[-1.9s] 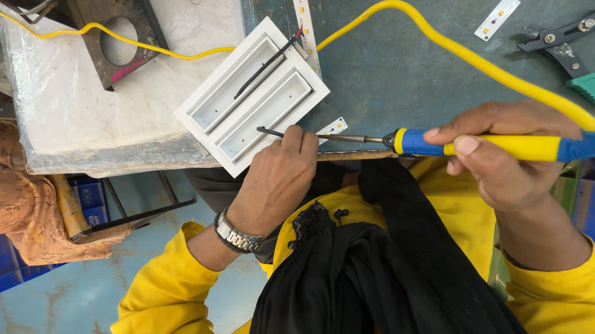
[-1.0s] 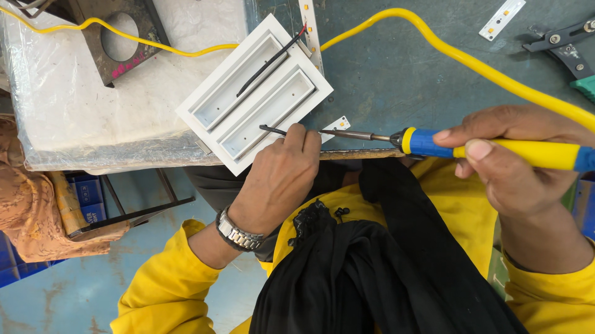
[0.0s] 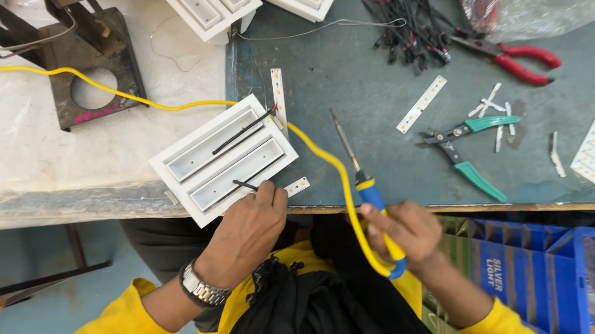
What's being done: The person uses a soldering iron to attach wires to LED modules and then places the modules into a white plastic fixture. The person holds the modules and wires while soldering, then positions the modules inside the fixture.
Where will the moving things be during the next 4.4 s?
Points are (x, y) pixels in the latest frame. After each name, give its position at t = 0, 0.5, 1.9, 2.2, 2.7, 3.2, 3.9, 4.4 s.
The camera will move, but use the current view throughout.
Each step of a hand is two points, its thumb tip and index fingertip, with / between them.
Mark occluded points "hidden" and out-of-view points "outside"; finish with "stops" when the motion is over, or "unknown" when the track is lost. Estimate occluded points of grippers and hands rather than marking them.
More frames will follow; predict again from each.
yellow and blue soldering iron: (371, 199) (368, 210) (396, 200) (391, 198) (388, 196) (394, 194) (387, 197) (393, 196)
right hand: (374, 218)/(367, 206) (360, 228)/(355, 222) (420, 183)/(414, 184) (411, 179)/(406, 179) (407, 179)/(405, 175) (419, 177)/(413, 176) (404, 181)/(400, 185) (413, 181)/(405, 186)

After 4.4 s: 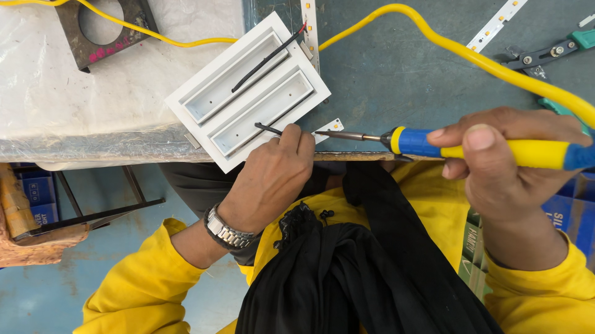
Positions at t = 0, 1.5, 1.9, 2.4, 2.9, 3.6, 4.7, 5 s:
yellow and blue soldering iron: (444, 146) (435, 143) (430, 145) (465, 130) (411, 147) (416, 153) (458, 147) (451, 148)
right hand: (475, 128)/(461, 134) (464, 122)/(456, 132) (455, 127)/(442, 140) (501, 115)/(494, 116) (396, 180)/(401, 166) (400, 180)/(409, 170) (507, 137)/(486, 141) (498, 139)/(477, 144)

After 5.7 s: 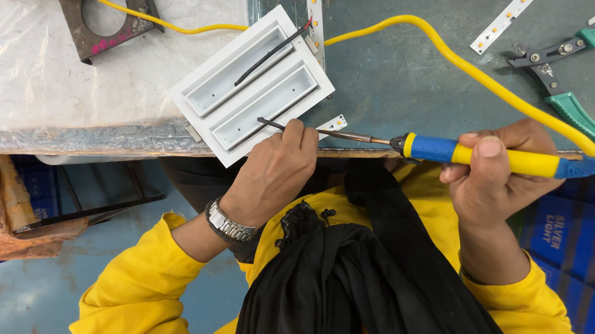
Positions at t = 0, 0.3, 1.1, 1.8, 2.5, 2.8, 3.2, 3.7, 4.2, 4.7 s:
yellow and blue soldering iron: (452, 151) (451, 151) (451, 152) (451, 154) (453, 158) (450, 155) (447, 157) (447, 157) (438, 161) (448, 161)
right hand: (497, 139)/(488, 148) (497, 137)/(488, 148) (495, 138)/(489, 149) (496, 142)/(486, 155) (501, 147)/(485, 158) (494, 146)/(481, 159) (487, 144)/(480, 152) (489, 147)/(479, 155) (476, 153)/(465, 160) (486, 156)/(469, 161)

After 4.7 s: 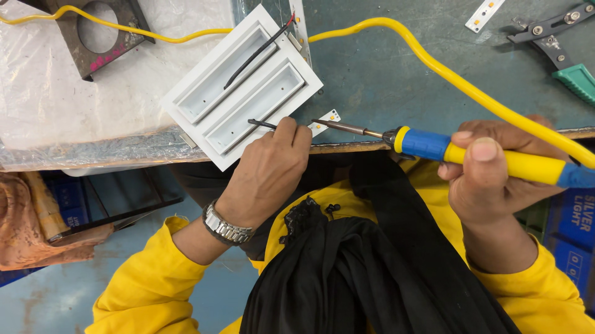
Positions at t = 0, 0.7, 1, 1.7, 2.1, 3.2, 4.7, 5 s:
yellow and blue soldering iron: (448, 149) (436, 145) (439, 138) (435, 118) (430, 106) outside hidden hidden
white LED strip module: (316, 127) (315, 127) (315, 127) (315, 127) (315, 126) (315, 128) (329, 133) (333, 138)
left hand: (293, 148)/(292, 145) (291, 147)/(292, 143) (292, 147)/(293, 143) (293, 148)/(292, 144) (293, 148)/(292, 143) (291, 149)/(296, 134) (334, 166)/(329, 146) (336, 162)/(327, 141)
right hand: (485, 143)/(472, 148) (475, 131)/(467, 139) (478, 119)/(472, 132) (475, 91)/(471, 110) (457, 73)/(459, 97) outside unknown

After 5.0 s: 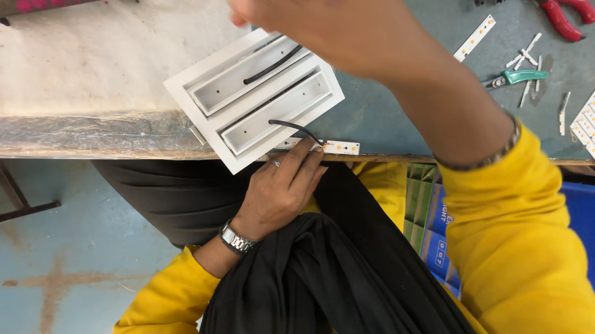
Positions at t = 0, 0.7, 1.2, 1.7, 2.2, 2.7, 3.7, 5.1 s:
white LED strip module: (322, 146) (319, 147) (320, 152) (336, 157) (340, 113) (291, 101) (273, 106) (270, 103)
white plastic two-slot fixture: (255, 96) (255, 96) (255, 96) (255, 96) (268, 97) (268, 100) (261, 101) (261, 101)
left hand: (322, 169)/(317, 148) (321, 169)/(317, 148) (304, 174)/(316, 154) (320, 176)/(320, 167) (300, 142)/(284, 107) (288, 143)/(264, 115) (264, 122)/(258, 113) (256, 118)/(248, 121)
right hand: (255, 21)/(245, 11) (360, 148)/(359, 130) (333, 163)/(334, 143) (354, 163)/(354, 145) (358, 85)/(348, 59) (298, 73)/(289, 51) (286, 107)/(275, 80) (282, 107)/(272, 82)

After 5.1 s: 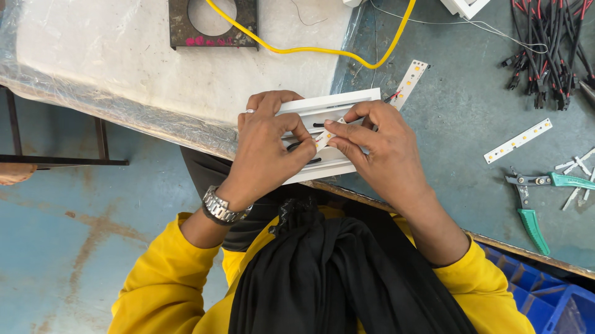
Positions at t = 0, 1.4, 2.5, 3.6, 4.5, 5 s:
yellow and blue soldering iron: hidden hidden (444, 176) (435, 194) (466, 156) hidden
white LED strip module: (323, 139) (330, 140) (326, 138) (327, 138) (326, 140) (332, 126)
left hand: (308, 147)/(301, 147) (322, 144)/(313, 143) (314, 148)/(305, 148) (314, 146)/(304, 147) (316, 145)/(306, 144) (333, 145)/(316, 120)

